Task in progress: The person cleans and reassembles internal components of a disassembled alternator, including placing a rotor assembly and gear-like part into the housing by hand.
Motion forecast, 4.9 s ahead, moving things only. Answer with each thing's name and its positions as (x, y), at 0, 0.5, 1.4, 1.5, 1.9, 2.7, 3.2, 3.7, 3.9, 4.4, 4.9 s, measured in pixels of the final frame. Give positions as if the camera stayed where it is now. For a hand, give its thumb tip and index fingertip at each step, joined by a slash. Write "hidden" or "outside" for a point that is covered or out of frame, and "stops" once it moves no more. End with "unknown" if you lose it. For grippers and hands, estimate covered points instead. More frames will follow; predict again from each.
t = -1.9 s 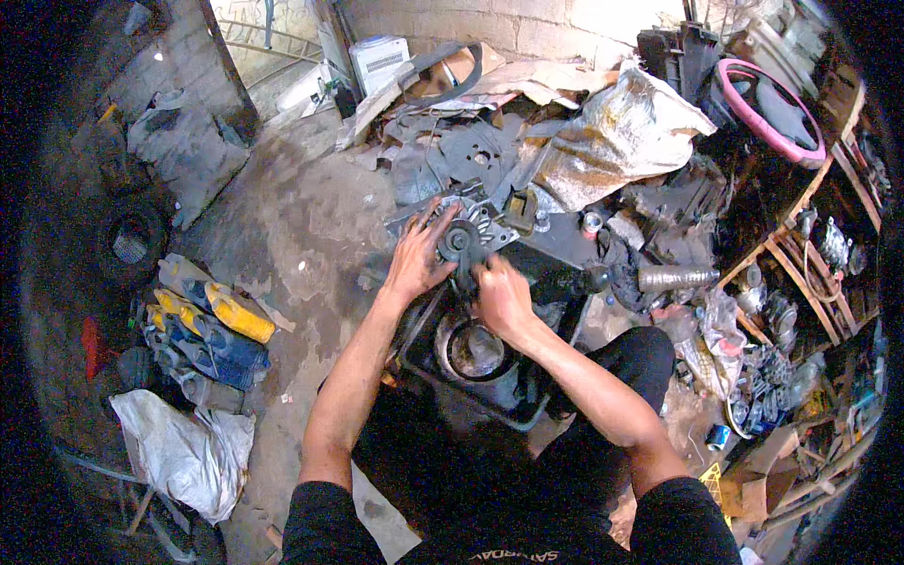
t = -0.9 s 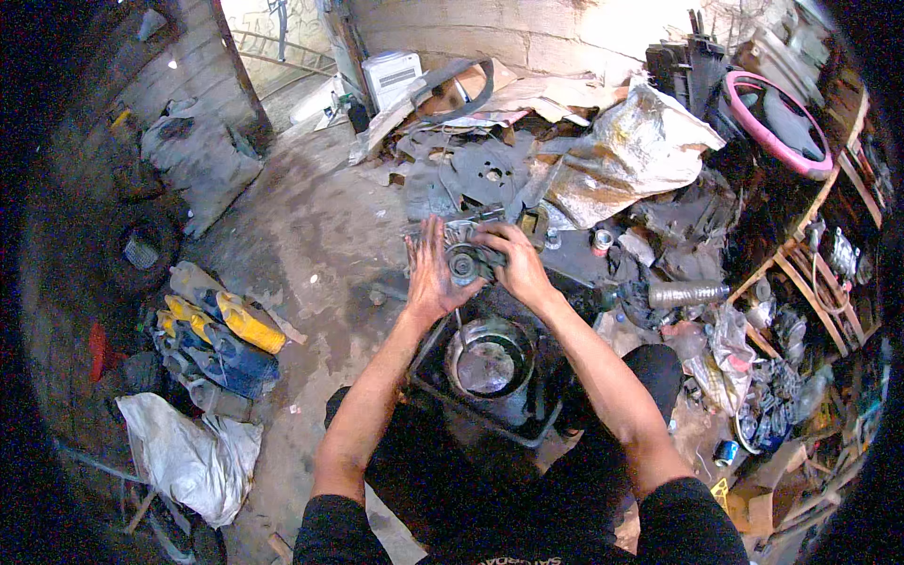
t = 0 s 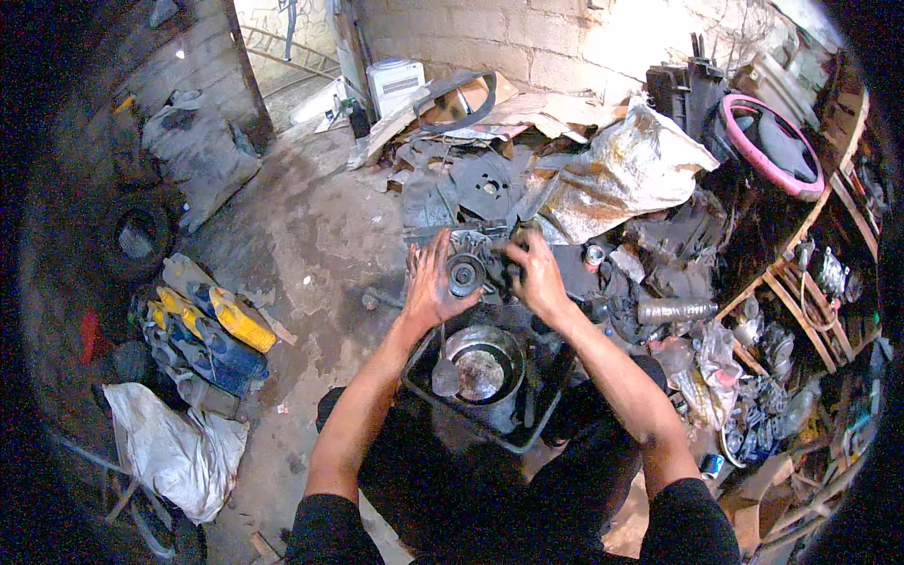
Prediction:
alternator rotor assembly with pulley and fan: (469, 270) (464, 271) (465, 275) (460, 275) (465, 272) (456, 272) (458, 270) (438, 271) (433, 263) (431, 256) (442, 250)
dark grey cleaning rag: (516, 260) (511, 250) (464, 237) (462, 235) (464, 228) (481, 238) (494, 241) (474, 236) (507, 226) (491, 282) (473, 268)
left hand: (476, 295)/(441, 232) (478, 296)/(437, 228) (482, 294)/(434, 227) (479, 294)/(431, 228) (477, 293)/(432, 228) (474, 290)/(439, 230) (477, 304)/(462, 243) (436, 277)/(410, 248) (429, 262)/(407, 245) (423, 243)/(401, 239) (441, 233)/(413, 234)
right hand: (514, 275)/(496, 251) (517, 250)/(494, 246) (473, 243)/(454, 224) (469, 237)/(460, 218) (456, 249)/(454, 219) (471, 234)/(472, 222) (477, 231)/(490, 235) (455, 231)/(472, 236) (491, 223)/(504, 219) (492, 289)/(491, 265) (480, 279)/(470, 239)

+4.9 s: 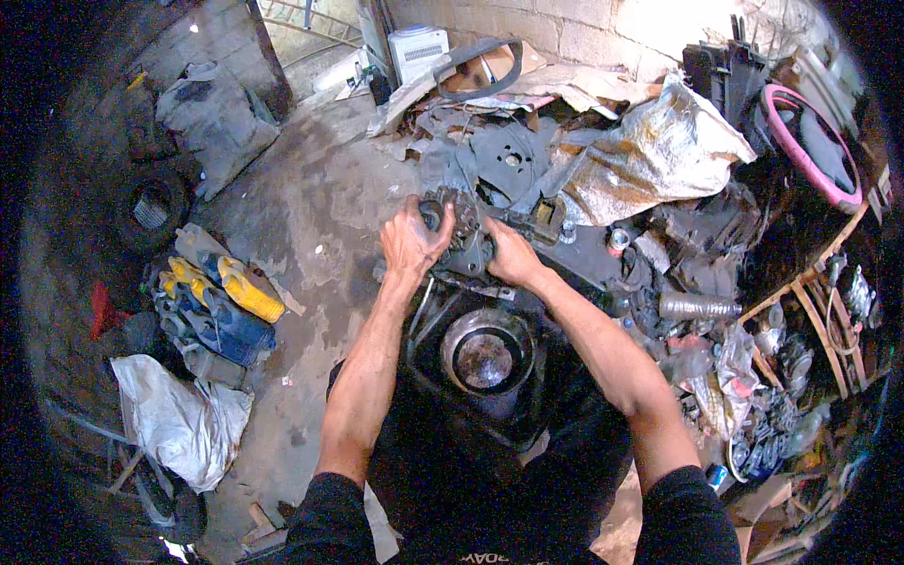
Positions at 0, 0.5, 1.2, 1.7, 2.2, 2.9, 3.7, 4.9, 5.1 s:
alternator rotor assembly with pulley and fan: (452, 226) (476, 234) (476, 247) (451, 237) (462, 242) (454, 232) (456, 244) (471, 251) (462, 253)
dark grey cleaning rag: (486, 247) (518, 238) (509, 255) (471, 227) (471, 218) (461, 280) (535, 171) (554, 234) (547, 235)
left hand: (450, 209)/(420, 208) (453, 196)/(434, 204) (457, 209)/(456, 225) (427, 212)/(429, 210) (448, 216)/(440, 216) (430, 212)/(418, 202) (450, 248)/(438, 203) (462, 258)/(456, 214) (397, 217)/(396, 212)
right hand: (493, 259)/(484, 215) (507, 263)/(518, 208) (497, 280)/(517, 231) (453, 245)/(483, 221) (465, 207)/(481, 197) (461, 298)/(465, 270) (516, 181)/(530, 163) (556, 254)/(553, 234) (559, 193)/(529, 213)

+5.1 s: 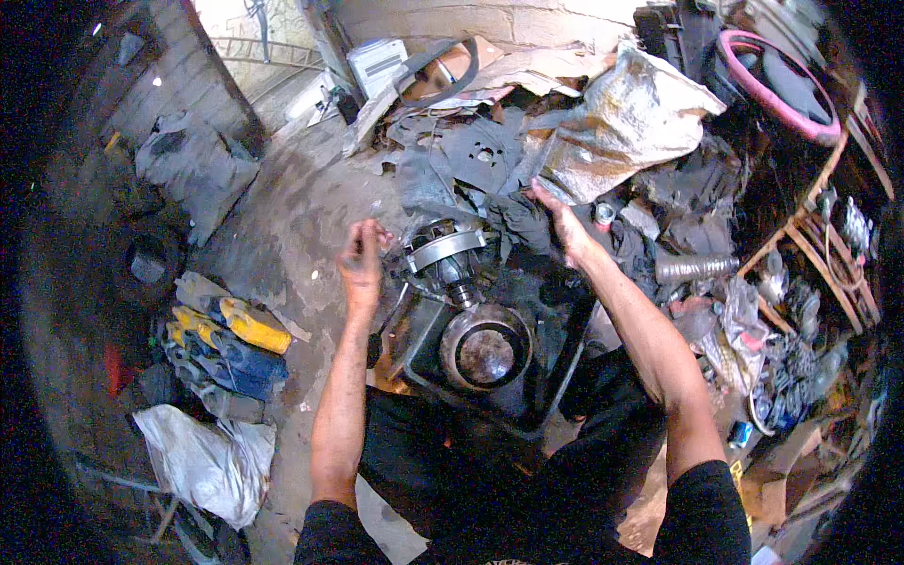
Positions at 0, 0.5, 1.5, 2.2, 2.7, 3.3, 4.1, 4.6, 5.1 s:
alternator rotor assembly with pulley and fan: (446, 254) (460, 248) (431, 267) (428, 279) (421, 277) (419, 281) (398, 270) (408, 267) (409, 270)
dark grey cleaning rag: (525, 223) (500, 254) (513, 251) (480, 319) (468, 315) (482, 338) (471, 283) (454, 233) (404, 231)
left hand: (379, 230)/(378, 225) (440, 239)/(433, 232) (415, 270)/(412, 238) (412, 253)/(406, 235) (399, 255)/(398, 235) (437, 321)/(390, 242) (386, 311)/(357, 246) (386, 255)/(361, 236) (392, 264)/(357, 238)
right hand: (530, 180)/(505, 205) (495, 233)/(492, 229) (503, 239)/(492, 230) (488, 335)/(477, 318) (471, 322)/(457, 299) (476, 346)/(474, 332) (469, 293)/(468, 277) (454, 224)/(451, 209) (407, 222)/(381, 217)

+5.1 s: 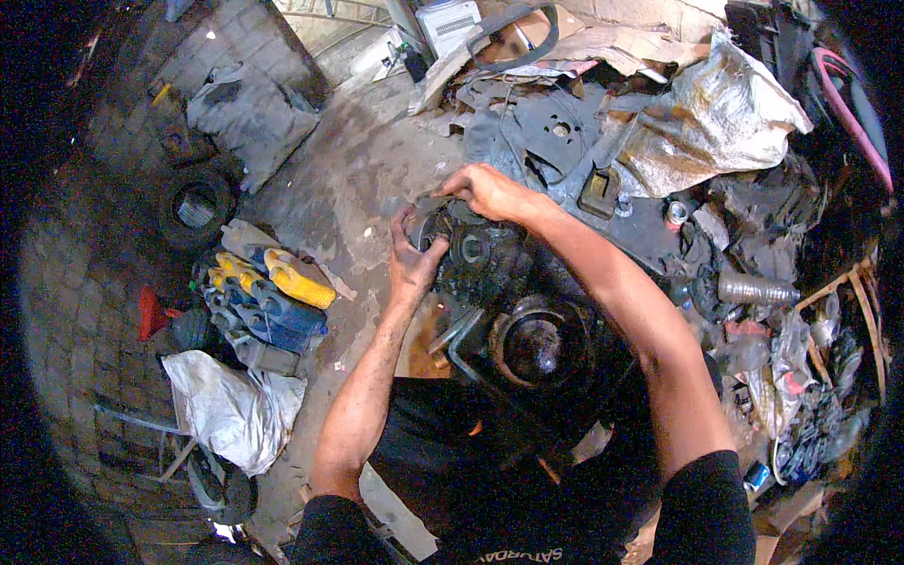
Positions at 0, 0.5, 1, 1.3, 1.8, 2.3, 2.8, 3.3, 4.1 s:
alternator rotor assembly with pulley and fan: (463, 250) (457, 250) (461, 284) (465, 268) (470, 231) (493, 218) (498, 218) (486, 221) (485, 216)
dark grey cleaning rag: (462, 206) (489, 217) (492, 241) (493, 234) (517, 206) (540, 219) (539, 234) (525, 223) (520, 215)
left hand: (445, 241)/(409, 208) (431, 240)/(408, 208) (443, 258)/(425, 219) (442, 227)/(431, 231) (487, 234)/(460, 187) (504, 194)/(467, 179) (513, 196)/(464, 177) (497, 195)/(446, 183) (489, 194)/(455, 190)
right hand: (467, 196)/(438, 188) (479, 205)/(465, 184) (463, 229)/(480, 206) (468, 207)/(497, 198) (501, 178)/(520, 193) (530, 192)/(530, 186) (529, 199)/(538, 192) (508, 219)/(529, 191) (496, 232)/(528, 191)

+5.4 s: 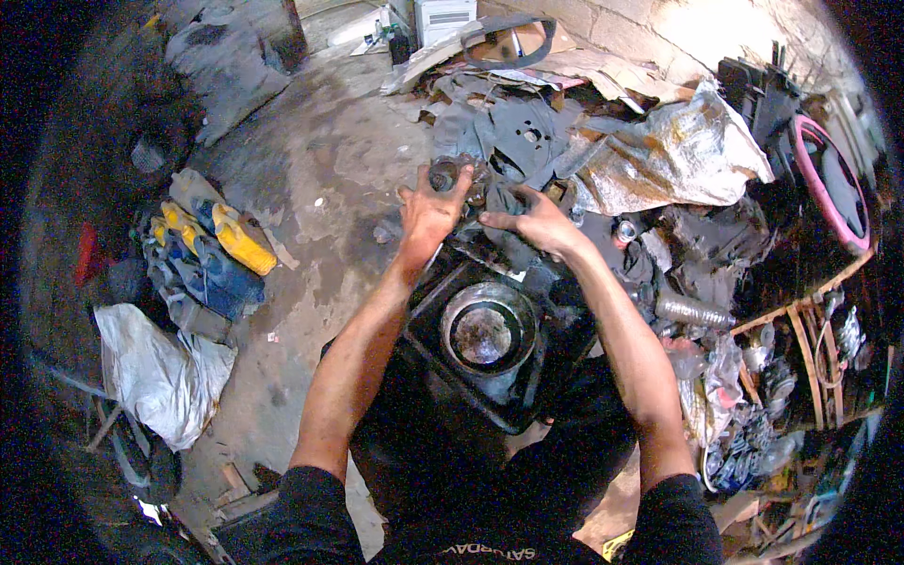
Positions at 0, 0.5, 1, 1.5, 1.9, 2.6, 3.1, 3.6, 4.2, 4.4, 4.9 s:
dark grey cleaning rag: (506, 220) (483, 207) (494, 204) (491, 202) (502, 192) (485, 214) (473, 219) (496, 192) (488, 207) (458, 238) (448, 262)
left hand: (476, 188)/(448, 170) (454, 188)/(416, 172) (468, 170)/(430, 164) (459, 171)/(428, 169) (458, 172)/(425, 168) (453, 176)/(416, 166) (444, 171)/(411, 169) (454, 164)/(419, 163) (451, 164)/(410, 158) stops
right hand: (480, 219)/(509, 189) (491, 206)/(492, 179) (502, 214)/(500, 197) (497, 210)/(498, 193) (501, 209)/(502, 189) (479, 252)/(476, 202) (468, 240)/(484, 201) (490, 202)/(500, 171) (468, 240)/(486, 185) (450, 282)/(458, 228) (444, 296)/(443, 256)

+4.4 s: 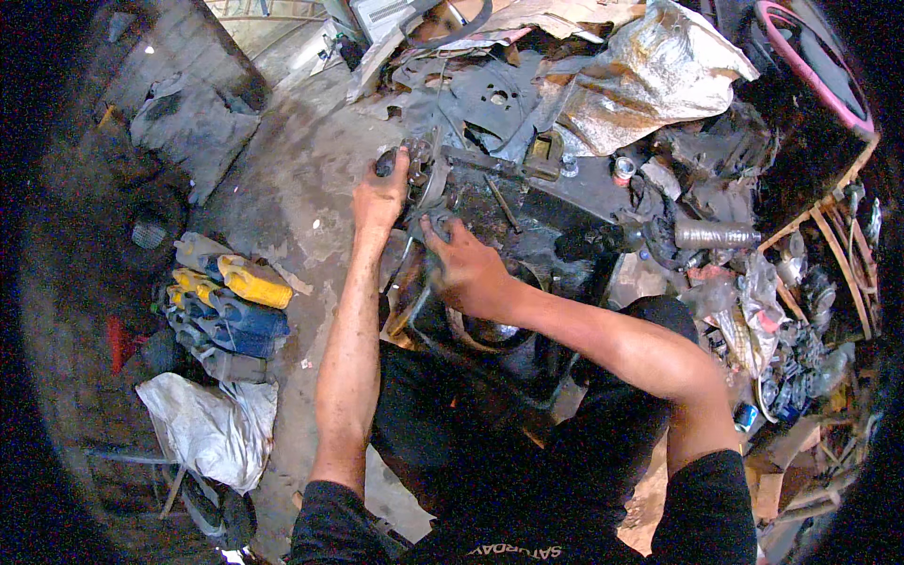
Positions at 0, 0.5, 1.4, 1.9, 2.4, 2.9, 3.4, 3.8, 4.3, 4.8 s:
alternator rotor assembly with pulley and fan: (418, 174) (418, 180) (424, 182) (424, 182) (423, 182) (420, 181) (421, 188) (421, 188) (412, 189) (409, 192)
dark grey cleaning rag: (431, 226) (432, 251) (469, 189) (460, 198) (471, 170) (443, 204) (472, 165) (455, 242) (445, 236) (442, 218)
right hand: (435, 271)/(428, 216) (437, 286)/(426, 246) (466, 192)/(462, 167) (458, 211)/(459, 181) (469, 184)/(473, 150) (455, 234)/(450, 171) (473, 175)/(471, 139) (457, 248)/(448, 233) (431, 269)/(433, 229) (428, 258)/(435, 210)

